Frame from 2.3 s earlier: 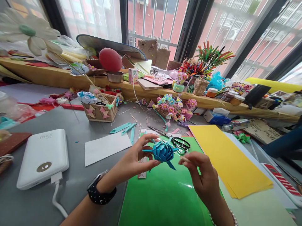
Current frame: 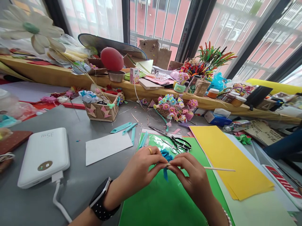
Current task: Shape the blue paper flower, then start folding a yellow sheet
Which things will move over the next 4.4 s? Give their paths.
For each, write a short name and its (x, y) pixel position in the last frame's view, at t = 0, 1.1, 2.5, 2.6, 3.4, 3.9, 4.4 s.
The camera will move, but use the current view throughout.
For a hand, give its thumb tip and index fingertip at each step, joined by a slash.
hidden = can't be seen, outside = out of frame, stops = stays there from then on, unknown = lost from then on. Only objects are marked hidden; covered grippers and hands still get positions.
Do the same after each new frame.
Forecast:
thin wooden stick: (198, 168) (196, 171) (195, 170) (194, 169) (195, 167) (191, 165) (190, 164)
left hand: (165, 165)/(169, 167) (163, 161)/(167, 164) (158, 144)/(159, 137) (162, 149)/(163, 137) (164, 152)/(163, 141) stops
right hand: (172, 165)/(170, 166) (171, 164)/(170, 165) (172, 169)/(170, 172) (173, 170)/(171, 173) (176, 165)/(173, 166) stops

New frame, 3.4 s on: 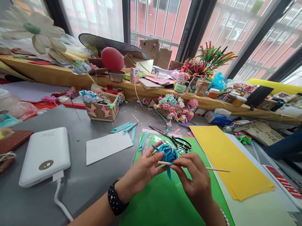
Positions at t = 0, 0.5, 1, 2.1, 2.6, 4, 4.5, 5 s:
blue paper flower: (168, 154) (168, 154) (168, 153) (170, 158) (168, 160) (170, 150) (171, 161) (169, 168)
thin wooden stick: (194, 167) (191, 165) (190, 163) (200, 174) (208, 173) (203, 179) (205, 175) (193, 169)
left hand: (164, 152)/(163, 141) (164, 151)/(163, 142) (163, 152)/(162, 143) (167, 156)/(166, 143) (161, 158)/(165, 142) (164, 168)/(161, 131) (159, 170)/(163, 134) (161, 183)/(168, 156)
right hand: (176, 164)/(173, 165) (175, 164)/(174, 165) (174, 162)/(173, 163) (176, 176)/(174, 172) (193, 165)/(194, 157) (185, 167)/(186, 171) (179, 186)/(187, 161) (175, 177)/(175, 156)

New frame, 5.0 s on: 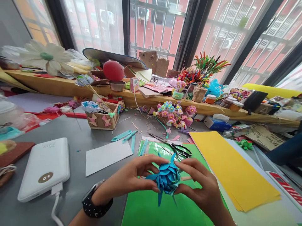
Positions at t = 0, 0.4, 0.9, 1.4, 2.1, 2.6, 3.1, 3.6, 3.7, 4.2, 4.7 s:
blue paper flower: (168, 178) (163, 185) (164, 175) (165, 175) (165, 179) (162, 173) (163, 169) (169, 170) (168, 173) (169, 172) (167, 161)
thin wooden stick: (193, 178) (190, 180) (186, 175) (186, 175) (186, 178) (190, 174) (191, 176) (193, 175) (191, 176) (191, 178) (192, 184)
left hand: (161, 194)/(168, 165) (159, 200)/(168, 173) (162, 194)/(167, 162) (164, 194)/(169, 162) (165, 200)/(170, 165) (165, 193)/(167, 164) (163, 167)/(162, 179) (163, 167)/(163, 158) (170, 178)/(171, 167) (167, 177)/(173, 165) (166, 171)/(171, 170)
right hand: (175, 187)/(175, 165) (168, 197)/(170, 176) (168, 191)/(171, 167) (168, 186)/(169, 167) (168, 189)/(168, 172) (171, 184)/(172, 169) (176, 175)/(175, 171) (179, 169)/(177, 170) (177, 170)/(175, 170) (178, 171)/(176, 171) (174, 176)/(173, 168)

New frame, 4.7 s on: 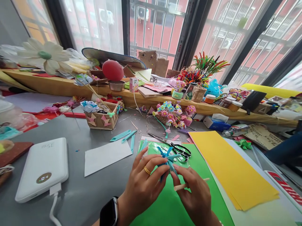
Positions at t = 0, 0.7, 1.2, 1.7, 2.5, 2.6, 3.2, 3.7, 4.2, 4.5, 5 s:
blue paper flower: (167, 161) (167, 166) (165, 186) (166, 194) (166, 189) (166, 187) (168, 185) (166, 184) (167, 184) (168, 181) (166, 184)
thin wooden stick: (192, 183) (189, 188) (191, 178) (186, 179) (184, 177) (184, 177) (194, 188) (193, 182) stops
left hand: (166, 171)/(171, 169) (166, 172)/(168, 175) (164, 175)/(165, 178) (166, 181)/(165, 182) (163, 178)/(163, 181) (163, 176)/(164, 179) (164, 182)/(172, 184) (159, 178)/(168, 182) (160, 177)/(168, 180) (160, 176)/(168, 179) (160, 174)/(166, 180)
right hand: (174, 175)/(173, 168) (172, 182)/(169, 177) (174, 176)/(167, 169) (170, 180)/(171, 182) (170, 177)/(170, 179) (171, 176)/(170, 178) (176, 184)/(172, 184) (176, 181)/(170, 179) (178, 177)/(169, 176) (177, 180)/(168, 175) (176, 178)/(166, 176)

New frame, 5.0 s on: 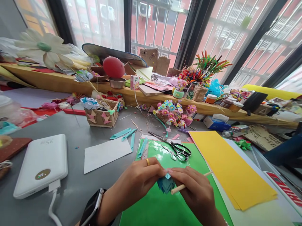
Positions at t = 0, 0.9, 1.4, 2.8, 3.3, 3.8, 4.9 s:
blue paper flower: (167, 183) (167, 182) (166, 186) (164, 173) (165, 173) (165, 173) (169, 165)
thin wooden stick: (193, 182) (194, 180) (192, 178) (193, 174) stops
left hand: (160, 172)/(166, 178) (161, 172)/(168, 175) (162, 174)/(165, 174) (167, 182)/(164, 152) (169, 191)/(162, 144) (170, 189)/(165, 145) (172, 182)/(170, 152)
right hand: (177, 177)/(166, 174) (178, 175)/(168, 172) (172, 173)/(167, 173) (177, 171)/(172, 169) (177, 170)/(173, 171) (178, 169)/(173, 167) (180, 168)/(176, 160)

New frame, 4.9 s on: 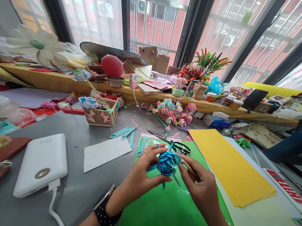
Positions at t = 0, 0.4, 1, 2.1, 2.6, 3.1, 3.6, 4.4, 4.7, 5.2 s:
blue paper flower: (168, 163) (168, 167) (168, 176) (163, 186) (161, 184) (162, 178) (162, 190) (161, 176) (159, 173) (161, 187)
thin wooden stick: (193, 172) (197, 171) (194, 177) (191, 184) (188, 185) (188, 179) (185, 186) (191, 180) (189, 183) (189, 186)
left hand: (171, 180)/(169, 151) (164, 174)/(174, 159) (167, 189)/(176, 163) (162, 212)/(175, 168) (164, 209)/(175, 172) (164, 208)/(172, 159) (162, 222)/(175, 175) (162, 207)/(173, 165) (155, 194)/(166, 165) (158, 211)/(170, 189)
right hand: (179, 167)/(175, 158) (182, 172)/(179, 164) (176, 182)/(182, 177) (173, 190)/(177, 189) (172, 187)/(174, 192) (170, 190)/(174, 188) (172, 201)/(177, 197) (185, 191)/(175, 180) (183, 186)/(183, 173) (174, 203)/(178, 184)

